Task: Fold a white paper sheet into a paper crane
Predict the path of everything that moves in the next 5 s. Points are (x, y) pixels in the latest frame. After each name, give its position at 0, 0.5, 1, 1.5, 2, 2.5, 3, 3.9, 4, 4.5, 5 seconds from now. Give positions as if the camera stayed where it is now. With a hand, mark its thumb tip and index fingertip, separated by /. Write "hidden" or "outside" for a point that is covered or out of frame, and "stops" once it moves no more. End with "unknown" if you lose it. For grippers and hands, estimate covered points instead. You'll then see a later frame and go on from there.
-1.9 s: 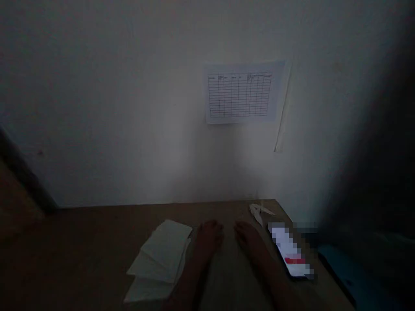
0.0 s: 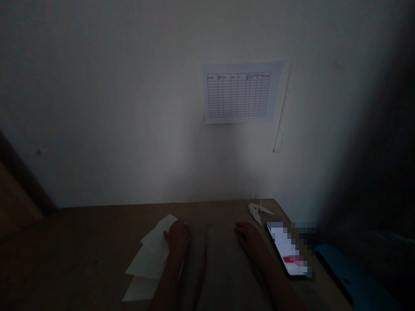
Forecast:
white square paper sheet: (167, 233) (173, 228) (210, 223) (227, 237) (227, 235) (228, 237) (228, 237) (232, 237) (232, 237) (233, 236) (228, 234)
white square paper sheet: (158, 236) (157, 235) (171, 231) stops
left hand: (182, 225)/(183, 226) (185, 221)/(183, 225) (217, 234)/(218, 232) (225, 244)/(228, 239) (227, 240)/(228, 226) (220, 237)/(218, 223) (221, 239)/(222, 223) (222, 243)/(224, 227) (223, 245)/(230, 234) (231, 260)/(231, 241) (229, 258)/(225, 231)
right hand: (239, 234)/(233, 230) (239, 235)/(233, 231) (244, 227)/(240, 220) (238, 238)/(229, 233) (234, 241)/(227, 228) (238, 238)/(240, 223) (239, 239)/(233, 223) (248, 234)/(242, 225) (248, 235)/(241, 227) (244, 233)/(238, 232) (237, 254)/(233, 235)

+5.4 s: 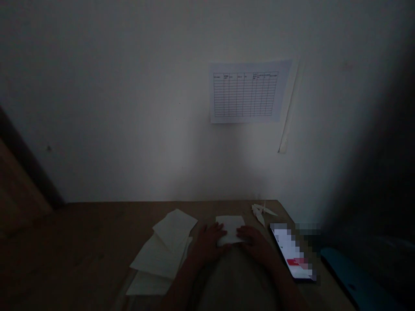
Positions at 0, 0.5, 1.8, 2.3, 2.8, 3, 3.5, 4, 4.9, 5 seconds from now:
left hand: (230, 247)/(227, 234) (220, 234)/(219, 220) (221, 237)/(224, 234) (220, 238)/(222, 230) stops
right hand: (242, 243)/(238, 235) (246, 234)/(244, 227) (242, 237)/(239, 235) (243, 237)/(241, 233) stops

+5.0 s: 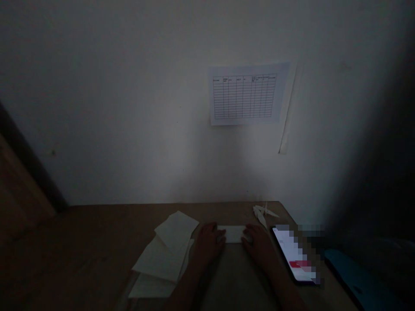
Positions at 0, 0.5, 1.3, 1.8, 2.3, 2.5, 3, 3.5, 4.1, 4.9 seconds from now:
left hand: (222, 238)/(224, 232) (229, 243)/(224, 232) (215, 244)/(220, 234) (221, 245)/(220, 236) (229, 245)/(230, 238) (232, 243)/(230, 238) (229, 245)/(229, 237) (221, 245)/(228, 237) (213, 248)/(227, 240) (222, 246)/(229, 240)
right hand: (245, 238)/(243, 234) (240, 241)/(237, 232) (253, 243)/(245, 224) (256, 247)/(243, 232) (240, 243)/(237, 236) (239, 243)/(237, 234) (241, 243)/(238, 233) (248, 242)/(241, 234) (257, 242)/(242, 234) (243, 244)/(241, 235)

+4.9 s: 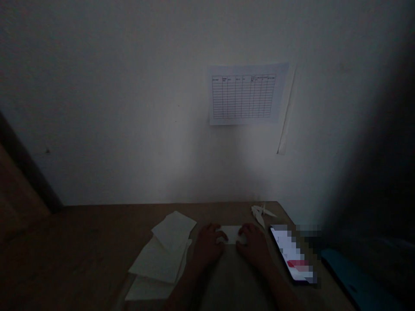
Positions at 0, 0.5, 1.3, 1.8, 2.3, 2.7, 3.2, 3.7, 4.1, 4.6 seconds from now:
left hand: (220, 246)/(227, 241) (231, 244)/(226, 238) (217, 246)/(223, 234) (210, 248)/(222, 234) (216, 243)/(221, 231) (217, 244)/(220, 224) (222, 241)/(221, 229) (219, 236)/(224, 234) (223, 243)/(224, 236) (224, 246)/(224, 231)
right hand: (241, 244)/(239, 235) (236, 244)/(239, 235) (249, 244)/(240, 234) (255, 246)/(242, 232) (251, 242)/(241, 233) (249, 243)/(244, 226) (251, 239)/(244, 223) (253, 235)/(244, 232) (255, 236)/(246, 234) (241, 245)/(234, 239)

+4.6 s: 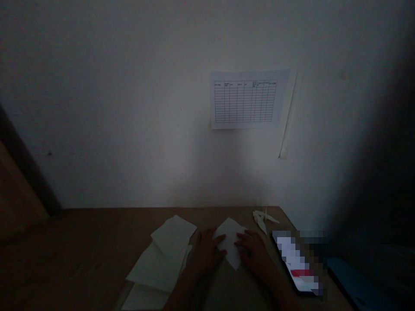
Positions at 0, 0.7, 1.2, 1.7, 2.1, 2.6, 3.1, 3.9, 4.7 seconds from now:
left hand: (225, 253)/(225, 236) (228, 267)/(228, 239) (226, 260)/(225, 245) (221, 242)/(220, 238) (222, 246)/(221, 222) (222, 247)/(226, 240) (222, 246)/(225, 239) (222, 245)/(224, 237) (228, 246)/(230, 237)
right hand: (243, 252)/(235, 245) (237, 266)/(234, 244) (239, 254)/(236, 247) (246, 241)/(246, 244) (247, 240)/(250, 239) (247, 241)/(246, 243) (250, 240)/(248, 242) stops

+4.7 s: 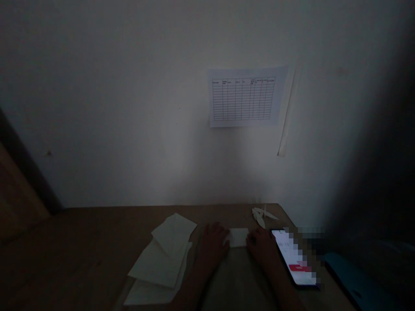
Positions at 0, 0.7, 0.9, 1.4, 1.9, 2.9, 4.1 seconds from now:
white square paper sheet: (235, 238) (235, 238) (235, 237) (234, 238) (233, 238) (232, 239) (232, 249)
left hand: (228, 242)/(230, 234) (235, 245)/(231, 233) (235, 246)/(231, 234) (222, 249)/(225, 235) (213, 250)/(219, 236) (224, 249)/(225, 237) (235, 255)/(234, 242)
right hand: (250, 237)/(249, 240) (244, 244)/(240, 236) (240, 245)/(240, 234) (246, 247)/(243, 233) (253, 248)/(243, 235) (246, 249)/(241, 236) (245, 246)/(242, 246)

